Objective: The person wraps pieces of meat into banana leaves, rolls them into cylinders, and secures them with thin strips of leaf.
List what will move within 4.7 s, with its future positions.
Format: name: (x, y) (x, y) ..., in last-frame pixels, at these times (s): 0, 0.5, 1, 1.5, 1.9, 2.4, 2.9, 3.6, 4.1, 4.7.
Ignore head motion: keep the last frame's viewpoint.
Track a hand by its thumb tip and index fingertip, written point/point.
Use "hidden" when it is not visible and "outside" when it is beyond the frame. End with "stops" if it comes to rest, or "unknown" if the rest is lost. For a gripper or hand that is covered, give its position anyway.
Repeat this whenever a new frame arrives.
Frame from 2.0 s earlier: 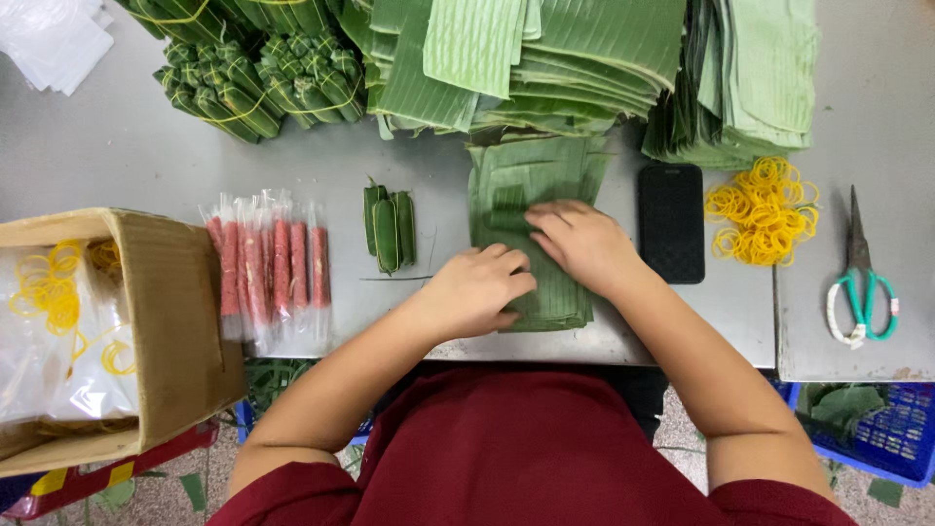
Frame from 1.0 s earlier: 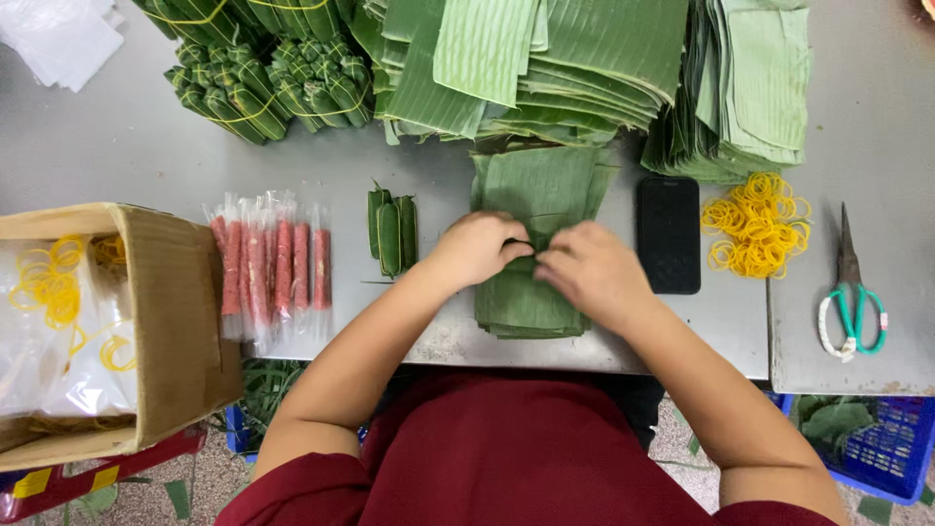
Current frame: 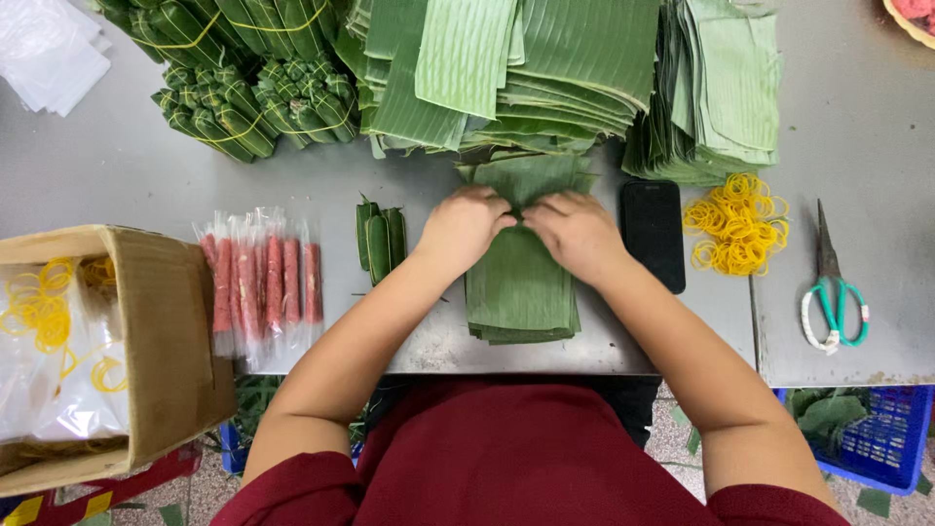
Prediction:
banana leaf roll: (519, 216) (515, 225) (509, 245) (510, 310) (523, 296) (543, 322) (541, 319) (585, 321) (549, 310) (515, 303)
yellow rubber band: hidden hidden hidden hidden hidden hidden hidden hidden (743, 207) (529, 293)
left hand: (513, 224)/(505, 213) (507, 240)/(502, 218) (512, 258)/(509, 227) (525, 318)/(534, 287) (526, 356)/(517, 245) (521, 341)/(557, 290) (535, 382)/(531, 272) (586, 359)/(578, 287) (549, 366)/(538, 261) (512, 351)/(506, 255)
right hand: (528, 230)/(527, 216) (536, 246)/(522, 224) (534, 263)/(533, 218) (524, 359)/(509, 291) (536, 350)/(520, 269) (535, 327)/(522, 319) (584, 311)/(560, 276) (593, 293)/(565, 292) (716, 214)/(722, 214) (559, 318)/(547, 327)

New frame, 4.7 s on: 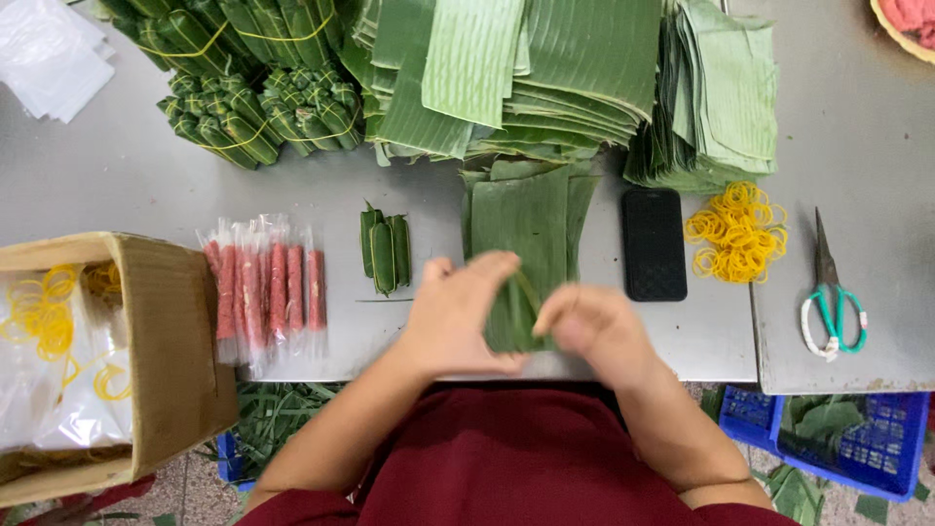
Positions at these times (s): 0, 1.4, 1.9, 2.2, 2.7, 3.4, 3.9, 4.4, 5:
banana leaf roll: (519, 310) (480, 338) (347, 261) stops
pale banana leaf strip: (470, 56) (470, 56) (472, 39) (488, 14) (498, 13) (479, 9) (395, 142) (420, 169) (552, 249)
second pale banana leaf strip: hidden hidden hidden hidden hidden hidden (465, 34) (444, 15) (552, 247)
yellow rubber band: (532, 300) (492, 329) hidden hidden hidden hidden hidden hidden hidden
left hand: (513, 357)/(509, 262) (471, 403)/(484, 276) (352, 316)/(326, 246) (371, 266)/(361, 227) (466, 282)/(476, 250) (454, 251)/(476, 232) (409, 162)/(432, 135) (405, 190)/(454, 169) (498, 330)/(520, 287)
right hand: (561, 324)/(549, 333) (502, 292)/(482, 296) (448, 111)/(446, 54) (472, 86)/(474, 37) (473, 60)/(502, 35) (509, 6)/(510, 6) (428, 169)/(438, 145) (467, 83)/(479, 80) (575, 223)/(558, 195)

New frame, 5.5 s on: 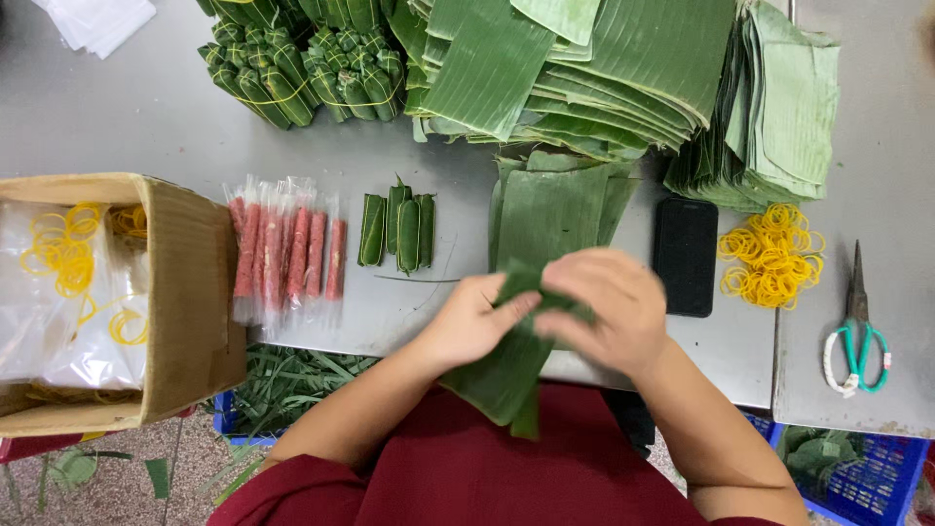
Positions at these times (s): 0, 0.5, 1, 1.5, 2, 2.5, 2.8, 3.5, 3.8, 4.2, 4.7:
banana leaf wrapper: (549, 234) (549, 234) (549, 234) (549, 234) (549, 234) (549, 234) (549, 234) (549, 234) (598, 255) (612, 236) (616, 244)
pale banana leaf strip: (511, 343) (533, 307) (563, 249) (558, 247) (560, 248) (558, 244) (562, 233) (554, 204) (550, 201) hidden hidden
second pale banana leaf strip: (514, 339) (533, 307) (563, 251) (558, 251) (560, 251) (557, 247) (561, 236) (554, 204) (550, 201) hidden hidden
plastic-wrapped pink meat stick: (335, 259) (335, 259) (393, 241) (565, 284) (574, 282) hidden hidden hidden hidden hidden hidden
left hand: (536, 299)/(545, 297) (478, 307)/(459, 280) (405, 254)/(394, 219) (517, 280)/(517, 281) (539, 314)/(540, 293) (547, 283)/(544, 266) (543, 275)/(543, 258) (550, 213)/(544, 202) (538, 336)/(550, 308) (527, 317)/(541, 300) (549, 276)/(544, 264)
right hand: (550, 335)/(555, 292) (572, 296)/(559, 279) (528, 326)/(526, 281) (578, 297)/(579, 313) (560, 320)/(559, 290) (561, 288)/(565, 267) (562, 278)/(562, 258) (565, 231)/(563, 211) (561, 230)/(561, 201) (562, 322)/(560, 283) (555, 301)/(559, 276)

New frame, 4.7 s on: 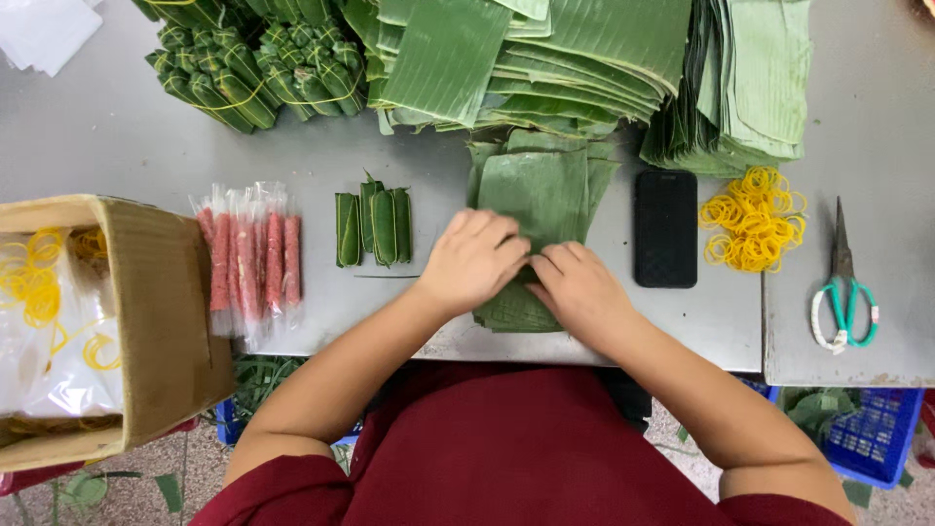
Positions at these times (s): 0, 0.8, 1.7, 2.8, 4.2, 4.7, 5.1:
banana leaf wrapper: (529, 248) (524, 230) (529, 223) (542, 297) (571, 334) (601, 331) (581, 338)
left hand: (523, 267)/(517, 256) (518, 246)/(518, 226) (531, 242)/(525, 203) (543, 358)/(529, 239) (546, 350)/(590, 303) (595, 369)/(593, 290) (577, 390)/(584, 284)
right hand: (533, 291)/(533, 265) (532, 250)/(533, 227) (549, 240)/(555, 198) (555, 340)/(536, 281) (594, 315)/(586, 305) (676, 255)/(655, 253) (745, 225)/(750, 225)

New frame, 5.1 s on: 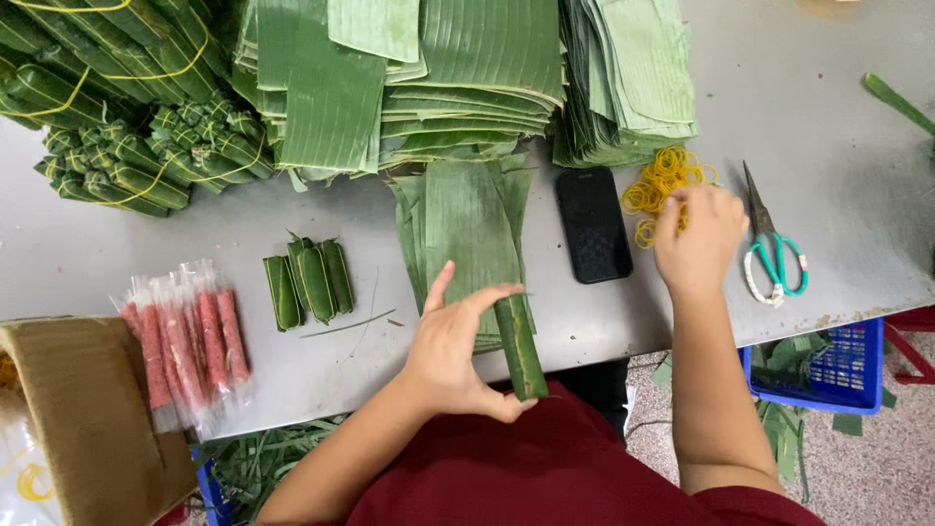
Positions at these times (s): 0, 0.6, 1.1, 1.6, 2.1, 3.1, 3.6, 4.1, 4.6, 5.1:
banana leaf wrapper: (520, 346) (490, 353) (455, 303) (459, 332) (454, 322) (288, 287) stops
light green banana leaf strip: (374, 26) (374, 26) (374, 26) (374, 26) (374, 26) (278, 102) (217, 234) (283, 235) (297, 233) (448, 397)
dark green banana leaf strip: (333, 99) (333, 99) (333, 99) (333, 99) (333, 99) (333, 99) (345, 68) (344, 71) (276, 231) (450, 359)
yellow rubber band: (687, 197) (500, 287) (443, 306) (475, 295) (461, 323) hidden hidden hidden hidden hidden
left hand: (529, 396)/(513, 292) (477, 396)/(470, 288) (457, 367)/(448, 253) (471, 354)/(402, 310) (463, 372)/(415, 273) (258, 322)/(267, 265) (300, 315)/(312, 250) (313, 298)/(350, 253) (322, 283)/(363, 232) (396, 286)/(452, 284)
right hand: (662, 200)/(667, 200) (515, 275)/(506, 292) (463, 365)/(474, 357) (490, 304)/(464, 257) (464, 335)/(441, 300) (347, 217)/(335, 209) (367, 161)/(346, 133) (361, 146)/(367, 127) (447, 388)/(421, 363) (472, 403)/(426, 371)

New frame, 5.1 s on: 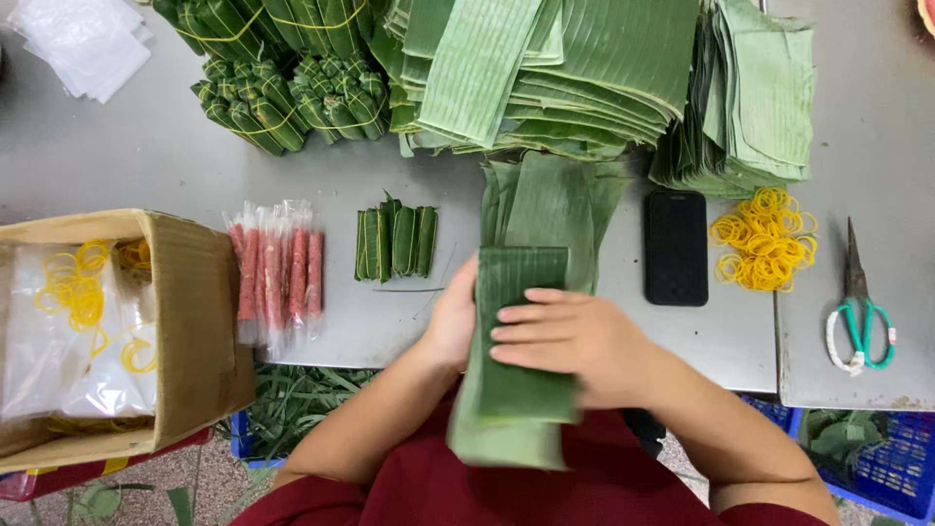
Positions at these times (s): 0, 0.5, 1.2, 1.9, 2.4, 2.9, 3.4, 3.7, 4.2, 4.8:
light green banana leaf strip: (511, 373) (514, 339) (154, 296) (480, 319) (558, 234) (557, 236) (560, 235) (562, 230) (564, 225) (554, 225)
dark green banana leaf strip: (523, 336) (520, 329) (154, 296) (479, 319) (561, 241) (561, 244) (564, 241) (566, 233) (568, 226) (556, 225)
plastic-wrapped pink meat stick: (314, 273) (314, 273) (314, 273) (314, 273) (301, 232) (538, 271) (552, 275) hidden hidden hidden
left hand: (478, 260)/(530, 270) (517, 299)/(539, 301) (94, 294)/(125, 253) (432, 327)/(420, 316) (318, 256)/(296, 237) (506, 256)/(507, 263) (537, 307)/(536, 279) (547, 268)/(543, 255) (544, 259)/(544, 244) (527, 313)/(531, 285)
right hand: (538, 382)/(501, 341) (584, 263)/(586, 254) (547, 367)/(536, 354) (535, 305)/(523, 289) (532, 301)/(523, 273) (573, 278)/(569, 299) (565, 314)/(561, 279) (564, 279)/(562, 262) (562, 269)/(562, 250) (565, 247)/(563, 221)

